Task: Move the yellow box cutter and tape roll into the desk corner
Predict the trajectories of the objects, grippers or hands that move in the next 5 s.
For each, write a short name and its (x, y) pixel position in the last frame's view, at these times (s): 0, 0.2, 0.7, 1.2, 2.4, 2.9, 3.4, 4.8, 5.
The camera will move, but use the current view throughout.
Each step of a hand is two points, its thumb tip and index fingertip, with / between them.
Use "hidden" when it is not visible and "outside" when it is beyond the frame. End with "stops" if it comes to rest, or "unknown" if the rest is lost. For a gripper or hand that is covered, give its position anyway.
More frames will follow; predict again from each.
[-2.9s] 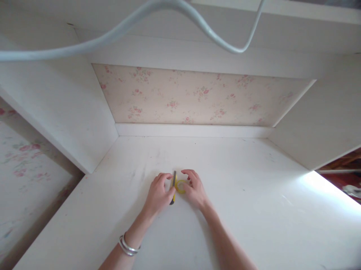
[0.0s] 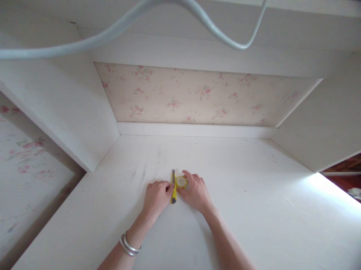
yellow box cutter: (174, 187) (174, 187) (174, 183) (174, 182) (240, 193) stops
yellow tape roll: (182, 182) (182, 182) (247, 178) (252, 189) stops
left hand: (172, 183)/(170, 193) (172, 183)/(170, 192) (177, 187)/(171, 196) (177, 187)/(172, 197) (221, 194)/(211, 205) (175, 178)/(180, 184) stops
right hand: (181, 188)/(182, 172) (181, 188)/(182, 172) (241, 180)/(250, 174) (248, 192)/(254, 181) (275, 196)/(271, 195) (175, 177)/(171, 188) (173, 178)/(170, 187) stops

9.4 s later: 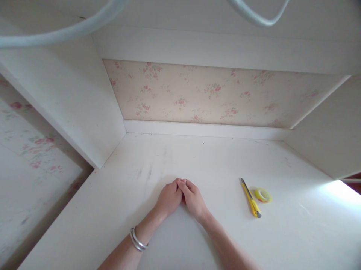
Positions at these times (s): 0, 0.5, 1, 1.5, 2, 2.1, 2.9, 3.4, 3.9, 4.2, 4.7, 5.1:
yellow box cutter: (251, 198) (251, 198) (251, 198) (251, 198) (251, 198) (251, 198) (251, 198) (246, 193) (188, 189) (174, 179) (143, 163) (138, 159)
yellow tape roll: (262, 195) (262, 195) (262, 195) (262, 195) (262, 195) (262, 195) (262, 195) (262, 195) (262, 195) (253, 193) (239, 191) (162, 192)
left hand: (183, 182)/(187, 187) (183, 182)/(186, 187) (183, 182)/(187, 187) (183, 182)/(187, 187) (183, 182)/(187, 187) (183, 183)/(187, 187) (183, 182)/(187, 187) (188, 189)/(189, 191) (192, 198)/(191, 185) (177, 191)/(181, 187) (140, 169)/(143, 164) (155, 195)/(156, 175)
right hand: (180, 181)/(177, 190) (181, 181)/(178, 190) (181, 181)/(178, 190) (180, 182)/(177, 190) (180, 182)/(177, 190) (180, 182)/(177, 190) (181, 181)/(179, 192) (244, 195)/(243, 188) (201, 191)/(196, 184) (241, 192)/(242, 181) (236, 191)/(237, 179) (170, 188)/(169, 179)

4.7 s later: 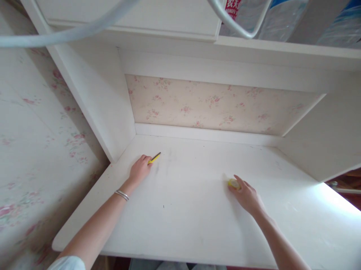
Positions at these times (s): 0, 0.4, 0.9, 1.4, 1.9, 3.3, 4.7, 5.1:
yellow box cutter: (153, 159) (154, 150) stops
yellow tape roll: (234, 184) (174, 175) (169, 175) (152, 162) (151, 154) stops
yellow tape roll: hidden hidden hidden hidden (152, 149) hidden (154, 142) (154, 142)
left hand: (151, 164)/(153, 160) (165, 183)/(166, 168) (171, 181)/(171, 170) (154, 167)/(152, 162) (155, 150)/(152, 150) unknown
right hand: (231, 186)/(233, 176) (178, 176)/(176, 171) (175, 177)/(171, 173) (175, 178)/(171, 178) (174, 177)/(170, 177) (172, 180)/(168, 180) (181, 173)/(177, 174) (181, 174)/(176, 173)

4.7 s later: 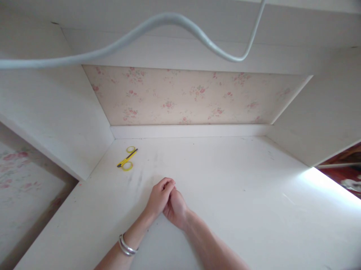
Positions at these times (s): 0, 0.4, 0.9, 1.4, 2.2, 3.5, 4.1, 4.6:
right hand: (165, 184)/(162, 186) (166, 185)/(160, 185) (166, 194)/(159, 200) stops

